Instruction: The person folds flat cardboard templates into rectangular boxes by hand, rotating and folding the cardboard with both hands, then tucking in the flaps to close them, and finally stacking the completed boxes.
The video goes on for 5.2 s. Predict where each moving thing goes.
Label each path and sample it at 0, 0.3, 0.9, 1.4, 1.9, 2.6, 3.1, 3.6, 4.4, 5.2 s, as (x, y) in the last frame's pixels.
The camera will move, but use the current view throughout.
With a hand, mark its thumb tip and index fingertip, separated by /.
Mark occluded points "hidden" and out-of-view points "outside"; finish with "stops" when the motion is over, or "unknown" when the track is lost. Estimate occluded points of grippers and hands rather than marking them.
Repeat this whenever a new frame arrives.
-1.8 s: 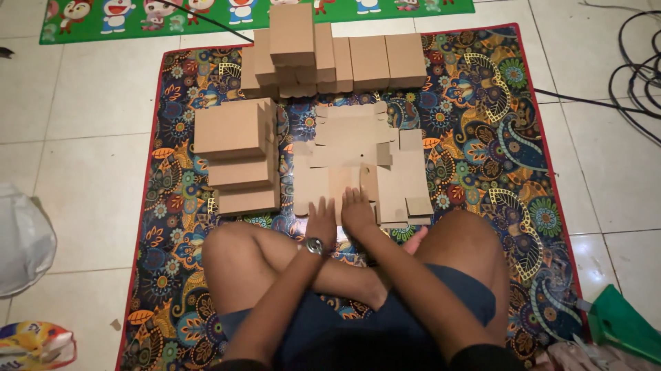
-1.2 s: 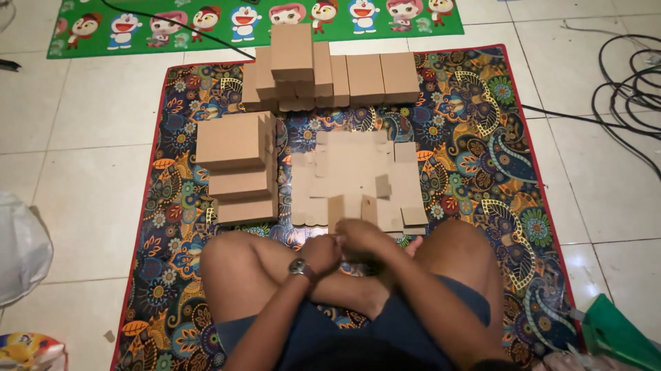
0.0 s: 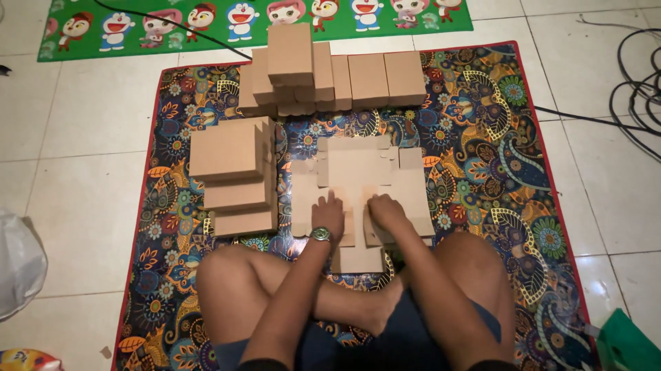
brown cardboard box template: (354, 201) (353, 198) (356, 239) (355, 238) (359, 246) (359, 247) (363, 247) (358, 235) (345, 189) (346, 184)
left hand: (343, 213)/(338, 201) (339, 207)/(339, 205) (327, 218)/(320, 215) (331, 210)/(332, 198) (340, 213)/(341, 207) (342, 218)/(323, 189) (342, 214)/(339, 192) (327, 200)/(322, 194) (325, 222)/(310, 201) (341, 243)/(336, 236)
right hand: (371, 201)/(373, 208) (370, 201)/(369, 208) (397, 214)/(401, 206) (381, 200)/(379, 198) (380, 216)/(373, 205) (380, 230)/(374, 203) (370, 226)/(376, 203) (390, 203)/(396, 179) (369, 242)/(367, 222) (383, 241)/(383, 224)

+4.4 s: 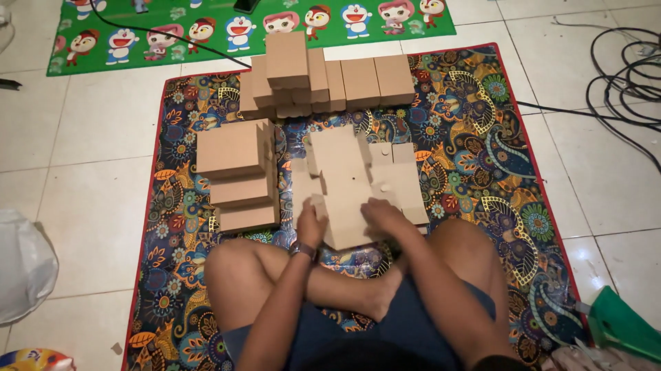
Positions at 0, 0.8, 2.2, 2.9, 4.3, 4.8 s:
brown cardboard box template: (343, 185) (343, 180) (340, 177) (337, 172) (352, 187) (353, 194)
left hand: (325, 218)/(309, 199) (341, 237)/(336, 232) (339, 225)/(337, 209) (339, 226)/(327, 194) (331, 208)/(328, 190) (342, 220)/(337, 205)
right hand: (369, 236)/(365, 217) (382, 234)/(381, 219) (358, 229)/(354, 197) (357, 220)/(363, 190) (367, 200)/(360, 195) (359, 226)/(356, 191)

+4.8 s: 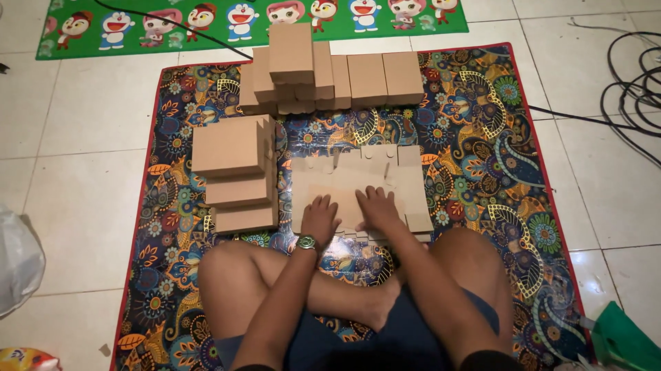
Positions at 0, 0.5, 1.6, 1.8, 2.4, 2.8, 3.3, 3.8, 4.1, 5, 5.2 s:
brown cardboard box template: (353, 196) (358, 195) (358, 205) (360, 207) (358, 212) (357, 207) (358, 214) stops
left hand: (341, 222)/(336, 206) (336, 207)/(326, 196) (331, 194)/(311, 176) (340, 183)/(325, 163) (322, 181)/(330, 174) (338, 197)/(330, 179) (344, 203)/(342, 201) (335, 220)/(335, 208) (328, 212)/(334, 197) (327, 197)/(313, 187) (346, 216)/(338, 195)
right hand: (358, 230)/(357, 193) (363, 214)/(357, 197) (394, 194)/(394, 189) (386, 187)/(395, 170) (400, 182)/(386, 176) (399, 189)/(385, 179) (358, 198)/(353, 196) (377, 212)/(370, 197) (375, 204)/(372, 199) (377, 204)/(364, 196) (372, 209)/(361, 198)

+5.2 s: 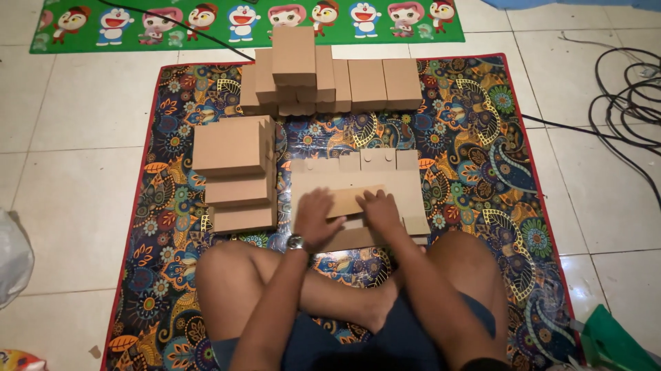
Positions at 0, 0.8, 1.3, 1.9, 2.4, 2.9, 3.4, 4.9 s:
brown cardboard box template: (351, 216) (350, 216) (361, 219) (365, 224) (357, 234) (354, 236) (354, 224) (357, 225)
left hand: (341, 219)/(333, 198) (332, 220)/(337, 212) (335, 209)/(338, 202) (339, 221)/(343, 216) (341, 260)/(342, 250) (343, 262)/(345, 246) (338, 230)/(345, 222) (341, 251)/(349, 238)
right hand: (366, 211)/(355, 200) (344, 205)/(349, 192) (385, 187)/(388, 186) (426, 175)/(419, 179) (374, 224)/(375, 209) (368, 233)/(360, 216) (346, 262)/(348, 253) (344, 219)/(351, 200)

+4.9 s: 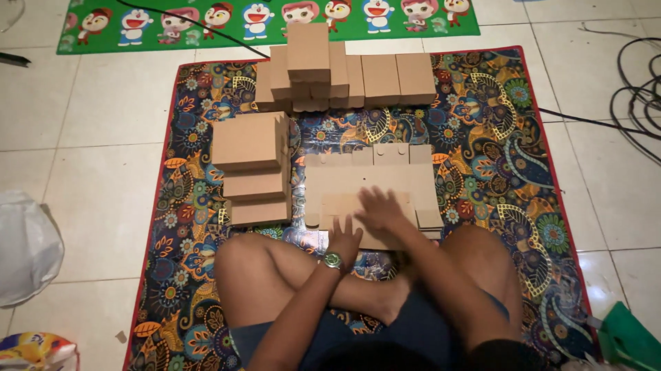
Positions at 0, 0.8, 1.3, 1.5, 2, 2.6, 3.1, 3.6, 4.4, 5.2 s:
brown cardboard box template: (367, 218) (366, 189) (362, 176) (364, 176) (358, 173) (364, 174) stops
left hand: (352, 243)/(359, 231) (343, 163)/(345, 149) (328, 213)/(313, 201) (326, 210)/(318, 203) (331, 211)/(321, 203) (334, 212)/(329, 206) (341, 214)/(333, 203) (344, 213)/(333, 198) (345, 214)/(336, 204) (350, 223)/(347, 215)
right hand: (354, 213)/(360, 195) (411, 194)/(416, 189) (398, 211)/(400, 198) (401, 215)/(401, 208) (405, 217)/(407, 211) (352, 238)/(349, 230) (347, 217)/(351, 219) (347, 216)/(348, 212) (344, 217)/(347, 211) (351, 220)/(348, 216)

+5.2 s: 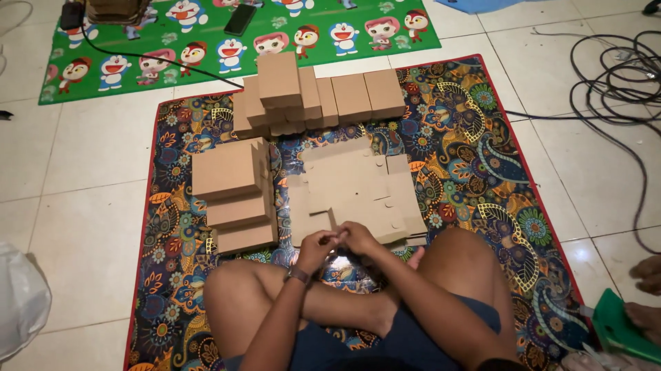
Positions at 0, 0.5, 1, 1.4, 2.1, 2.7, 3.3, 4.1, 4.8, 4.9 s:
brown cardboard box template: (349, 194) (347, 193) (345, 191) (335, 190) (335, 188) (338, 188) (341, 191) (344, 211) stops
left hand: (339, 242)/(336, 234) (341, 237)/(329, 222) (325, 230)/(318, 220) (317, 227)/(308, 220) (357, 220)/(356, 216) (354, 226)/(357, 214) (313, 225)/(293, 218) (354, 250)/(340, 222) (322, 230)/(327, 231) (323, 231)/(328, 233)
right hand: (341, 239)/(338, 235) (336, 238)/(335, 238) (359, 220)/(363, 208) (383, 215)/(385, 210) (366, 217)/(369, 221) (365, 218)/(364, 219) (368, 216)/(369, 203) (343, 205)/(346, 196) (330, 232)/(330, 230) (331, 234)/(332, 232)

